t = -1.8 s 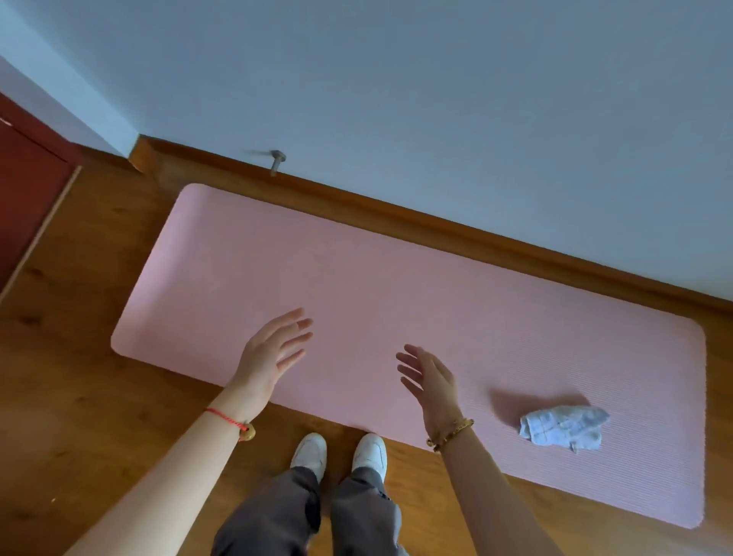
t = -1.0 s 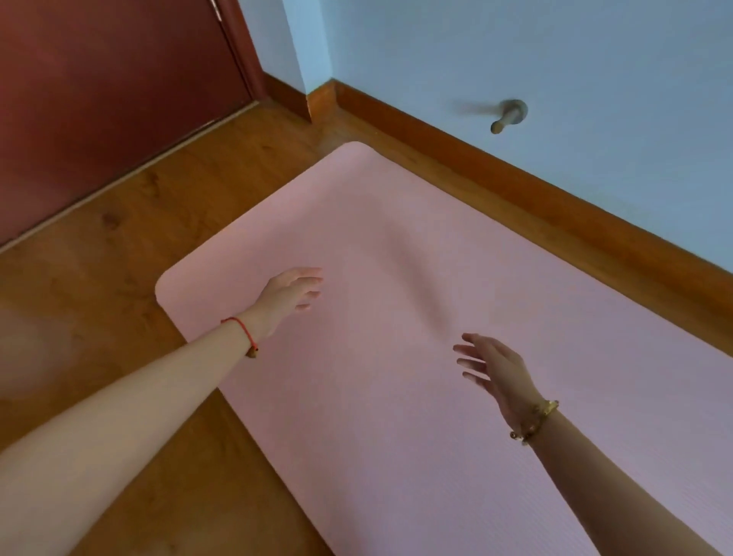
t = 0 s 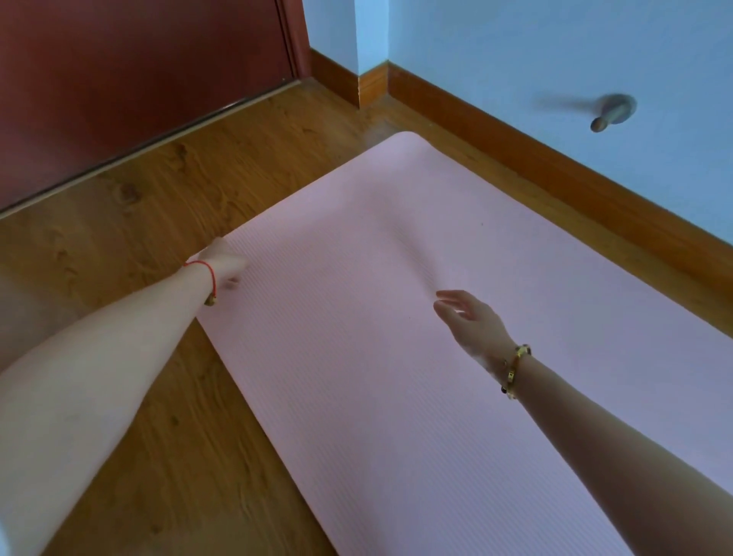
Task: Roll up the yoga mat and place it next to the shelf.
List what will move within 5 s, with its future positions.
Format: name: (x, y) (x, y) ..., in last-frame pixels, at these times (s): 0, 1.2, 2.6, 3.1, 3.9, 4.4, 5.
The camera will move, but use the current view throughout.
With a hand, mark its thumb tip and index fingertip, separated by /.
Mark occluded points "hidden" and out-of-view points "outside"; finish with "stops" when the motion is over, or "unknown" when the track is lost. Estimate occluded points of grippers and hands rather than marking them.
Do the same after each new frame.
pink yoga mat: (470, 384) (487, 398) (543, 437) (623, 533) outside outside outside
left hand: (242, 265)/(228, 247) (280, 308)/(269, 299) (357, 380)/(318, 332) (432, 527)/(419, 413) outside/(498, 462) outside/(632, 540) outside
right hand: (437, 303)/(436, 293) (375, 306)/(383, 274) (410, 366)/(434, 346) (494, 412)/(523, 403) outside/(638, 542) outside outside

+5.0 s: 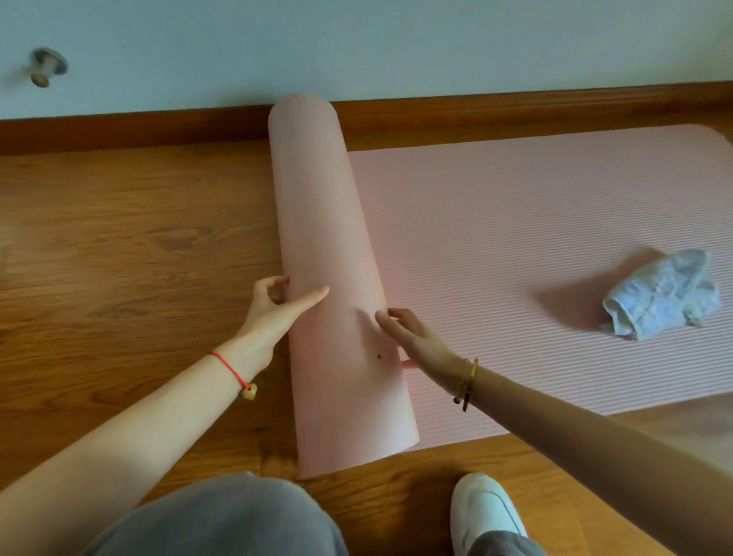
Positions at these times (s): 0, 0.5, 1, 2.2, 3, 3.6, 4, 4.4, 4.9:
pink yoga mat: (435, 281) (456, 277) (399, 278) (429, 272) (400, 277) (423, 276) (430, 280) (421, 279) (420, 280)
light blue checked towel: (662, 295) (662, 295) (662, 295) (662, 295) (448, 323) (522, 399) (465, 420) (397, 511) (381, 507)
left hand: (328, 288)/(290, 277) (358, 283)/(298, 268) (317, 273)/(244, 233) (329, 272)/(298, 275) (293, 272)/(243, 266) (359, 312)/(313, 253) (370, 320)/(347, 258) (344, 302)/(334, 263) (363, 301)/(285, 281)
right hand: (373, 312)/(379, 311) (386, 334)/(395, 309) (317, 352)/(309, 354) (372, 301)/(381, 267) (453, 321)/(443, 308) (525, 349)/(526, 351) (461, 384)/(463, 390) (422, 486)/(394, 486) (400, 322)/(403, 323)

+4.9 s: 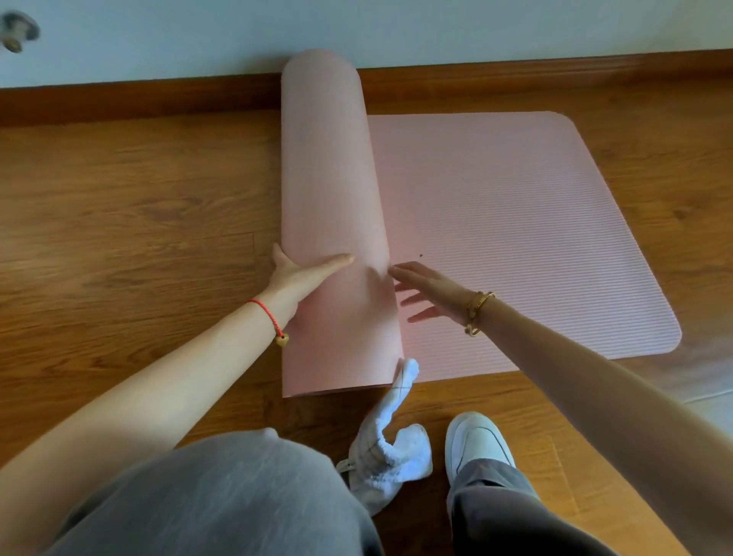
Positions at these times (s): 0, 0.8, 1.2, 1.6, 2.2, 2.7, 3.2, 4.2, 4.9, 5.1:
pink yoga mat: (407, 235) (395, 227) (403, 226) (402, 225) (326, 225) (354, 216) (354, 219) (349, 223) (326, 230) (325, 227)
light blue checked towel: (384, 449) (384, 449) (384, 449) (384, 449) (384, 449) (384, 449) (384, 449) (371, 480) (364, 462) (364, 462)
left hand: (354, 254)/(277, 243) (337, 227)/(282, 202) (321, 210)/(287, 220) (329, 217)/(328, 237) (268, 233)/(227, 244) (301, 233)/(261, 229) (291, 236)/(302, 250) (287, 239)/(272, 249) (265, 240)/(238, 241) (267, 238)/(240, 240)
right hand: (390, 274)/(392, 278) (364, 289)/(352, 287) (382, 290)/(366, 374) (374, 254)/(380, 250) (310, 271)/(309, 252) (369, 231)/(369, 249) (404, 347)/(395, 354) (310, 479)/(318, 470) (263, 352)/(264, 405) (303, 263)/(308, 281)

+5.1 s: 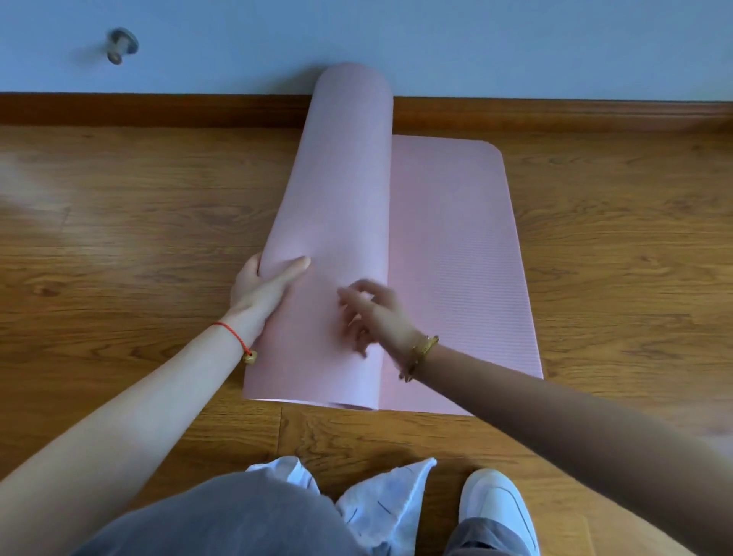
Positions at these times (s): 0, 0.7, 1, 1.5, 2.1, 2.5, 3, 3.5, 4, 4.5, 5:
pink yoga mat: (366, 252) (358, 259) (383, 258) (424, 255) (433, 253) (312, 229) outside outside outside outside outside
left hand: (309, 257)/(282, 254) (337, 262)/(304, 238) (354, 271)/(342, 242) (364, 262)/(352, 270) (416, 260)/(407, 271) (271, 239)/(281, 245) outside unknown
right hand: (340, 289)/(343, 307) (375, 301)/(380, 278) (396, 229)/(417, 225) (472, 263)/(492, 238) (482, 233)/(466, 256) (344, 198)/(351, 227) outside outside outside outside outside

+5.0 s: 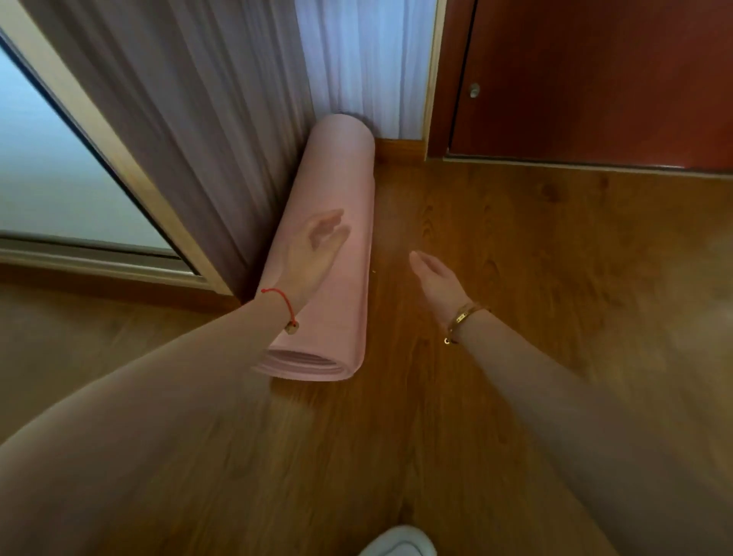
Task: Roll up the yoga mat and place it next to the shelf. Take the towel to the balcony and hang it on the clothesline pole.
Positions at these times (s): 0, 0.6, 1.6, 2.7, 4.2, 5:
left hand: (348, 232)/(344, 215) outside outside outside unknown
right hand: (412, 254)/(416, 250) outside/(732, 498) outside unknown

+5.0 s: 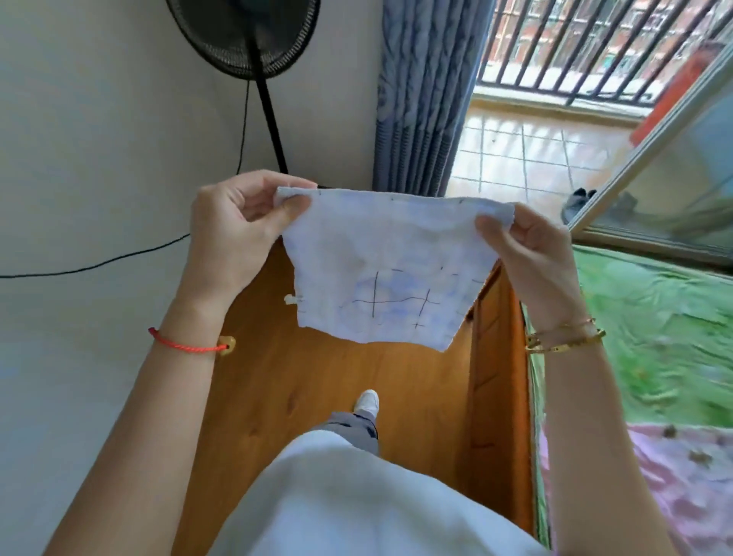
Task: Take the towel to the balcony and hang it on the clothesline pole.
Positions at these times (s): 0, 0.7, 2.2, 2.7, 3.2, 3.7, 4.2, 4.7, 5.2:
light blue checked towel: (389, 266) (481, 122) outside outside outside outside outside outside outside
left hand: (307, 197)/(308, 187) (467, 40)/(467, 41) outside outside outside outside outside outside outside
right hand: (477, 213)/(483, 239) (571, 79)/(565, 96) outside outside outside outside outside outside outside

